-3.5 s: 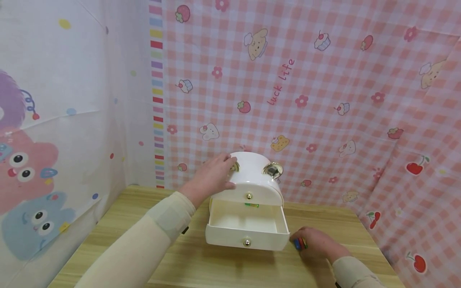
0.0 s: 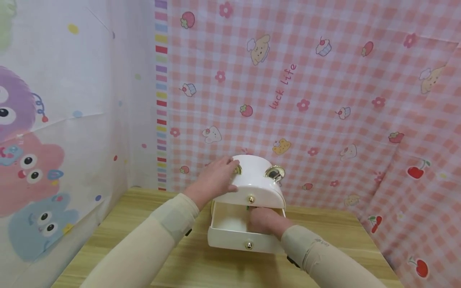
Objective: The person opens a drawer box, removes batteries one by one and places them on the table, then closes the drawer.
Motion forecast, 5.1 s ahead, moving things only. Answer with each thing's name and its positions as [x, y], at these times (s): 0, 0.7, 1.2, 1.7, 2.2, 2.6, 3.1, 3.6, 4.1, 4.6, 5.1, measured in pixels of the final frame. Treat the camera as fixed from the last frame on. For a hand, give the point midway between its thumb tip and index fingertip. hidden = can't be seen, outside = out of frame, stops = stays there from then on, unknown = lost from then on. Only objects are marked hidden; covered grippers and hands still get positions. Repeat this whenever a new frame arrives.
green and yellow battery: [250, 208] hidden hidden [256, 225] [256, 225] [255, 219] [287, 196] [327, 194] [330, 208] [321, 230] [315, 244]

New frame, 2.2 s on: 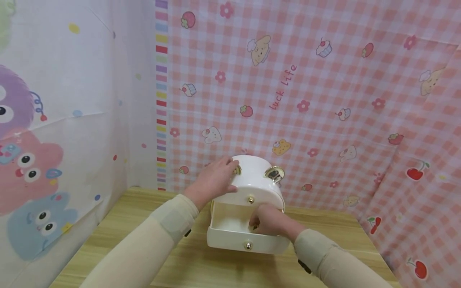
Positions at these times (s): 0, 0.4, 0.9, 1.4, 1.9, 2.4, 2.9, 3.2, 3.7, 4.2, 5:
green and yellow battery: [255, 226] [254, 220] [287, 197] [327, 195] [329, 209] [320, 231] [314, 245] [314, 247] [311, 248] stops
right hand: [252, 228] [250, 218] [282, 195] [316, 188] [318, 203] [310, 223] [306, 237] [306, 238] [304, 239] stops

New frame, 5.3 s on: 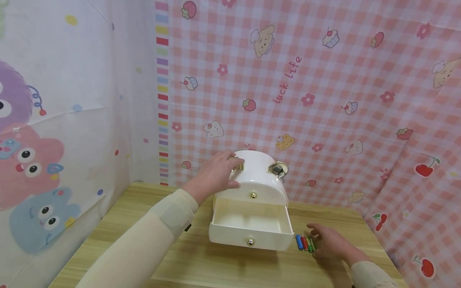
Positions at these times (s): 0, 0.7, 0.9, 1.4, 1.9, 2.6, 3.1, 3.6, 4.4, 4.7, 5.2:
white middle drawer with gold knob: [251, 226] [251, 226] [251, 226] [251, 226] [250, 225] [251, 222] [251, 217] [250, 215] [250, 212] stops
right hand: [305, 235] [293, 250] [281, 262] [264, 244] [251, 237] [246, 233] [246, 226] [245, 222] [245, 215] [246, 212] [246, 210]

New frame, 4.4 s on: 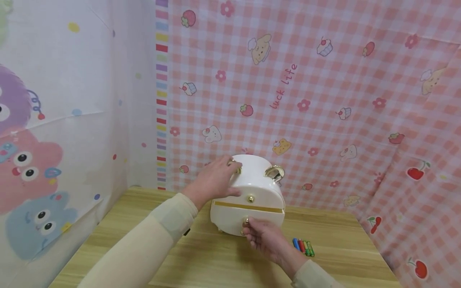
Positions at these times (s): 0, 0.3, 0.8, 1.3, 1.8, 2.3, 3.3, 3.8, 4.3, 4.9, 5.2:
white rounded bottom drawer with gold knob: [241, 231] [241, 231] [241, 231] [241, 231] [241, 231] [244, 229] [245, 230] [246, 237] [247, 243] [247, 249] [247, 250]
right hand: [243, 218] [243, 215] [244, 213] [244, 213] [243, 227] [240, 228] [239, 232] [240, 243] [241, 255] [242, 263] [244, 263]

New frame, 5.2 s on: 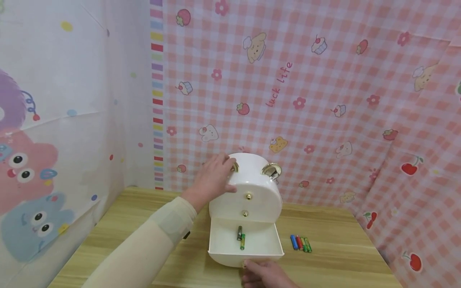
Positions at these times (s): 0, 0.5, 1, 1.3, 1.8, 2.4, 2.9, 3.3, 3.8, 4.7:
dark green and black battery: [239, 233] [239, 233] [239, 233] [239, 233] [239, 233] [241, 234] [242, 234] [241, 235] [239, 237] [260, 236]
right hand: [242, 261] [259, 252] [253, 234] [246, 235] [237, 233] [238, 234] [235, 233] [235, 236] [236, 238] [251, 235]

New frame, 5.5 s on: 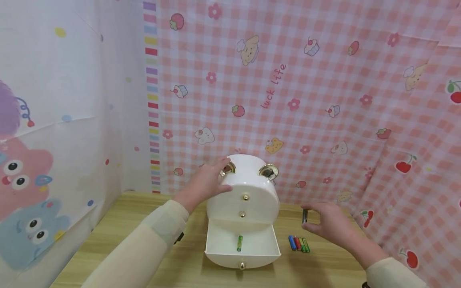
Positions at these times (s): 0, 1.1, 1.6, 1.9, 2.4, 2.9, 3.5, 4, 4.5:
dark green and black battery: [305, 216] [320, 227] [320, 231] [320, 232] [316, 236] [312, 240] [311, 244] stops
right hand: [296, 214] [311, 224] [310, 228] [311, 229] [308, 232] [305, 236] [304, 239] stops

